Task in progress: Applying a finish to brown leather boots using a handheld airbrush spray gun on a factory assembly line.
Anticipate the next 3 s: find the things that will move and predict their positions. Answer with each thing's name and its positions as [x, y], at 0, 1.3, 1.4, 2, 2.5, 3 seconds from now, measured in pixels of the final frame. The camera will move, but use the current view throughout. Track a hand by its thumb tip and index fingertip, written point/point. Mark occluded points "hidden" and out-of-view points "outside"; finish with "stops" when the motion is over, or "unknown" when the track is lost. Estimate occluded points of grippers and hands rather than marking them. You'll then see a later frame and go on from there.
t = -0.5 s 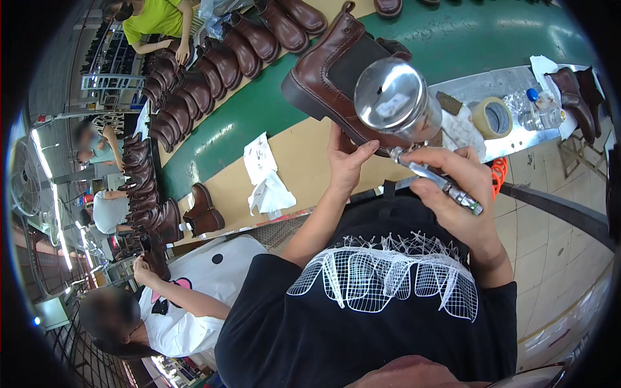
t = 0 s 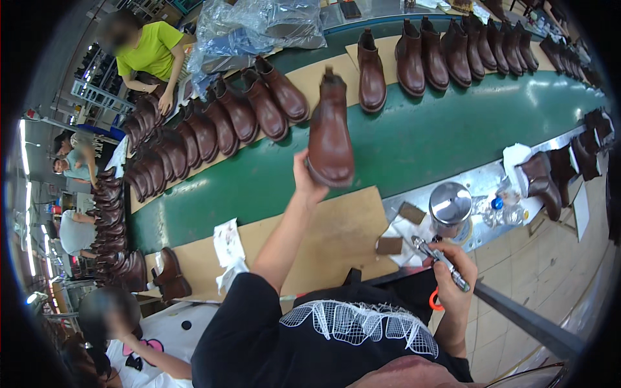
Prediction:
brown leather boot: [331, 134] [331, 82] stops
brown leather boot: [371, 74] [377, 68] [373, 69] [330, 151] [333, 195] [329, 191]
metal airbrush spray gun with cup: [446, 231] [442, 222] [445, 224] [455, 270] [391, 294] [380, 296]
left hand: [305, 147]/[327, 137] [379, 88]/[376, 93] [371, 90]/[372, 93] [289, 199]/[346, 186] [279, 243]/[338, 236] [275, 239]/[334, 228]
right hand: [435, 260]/[433, 247] [435, 249]/[433, 240] [436, 253]/[434, 242] [433, 308]/[433, 284] [371, 333]/[377, 305] [365, 334]/[372, 313]

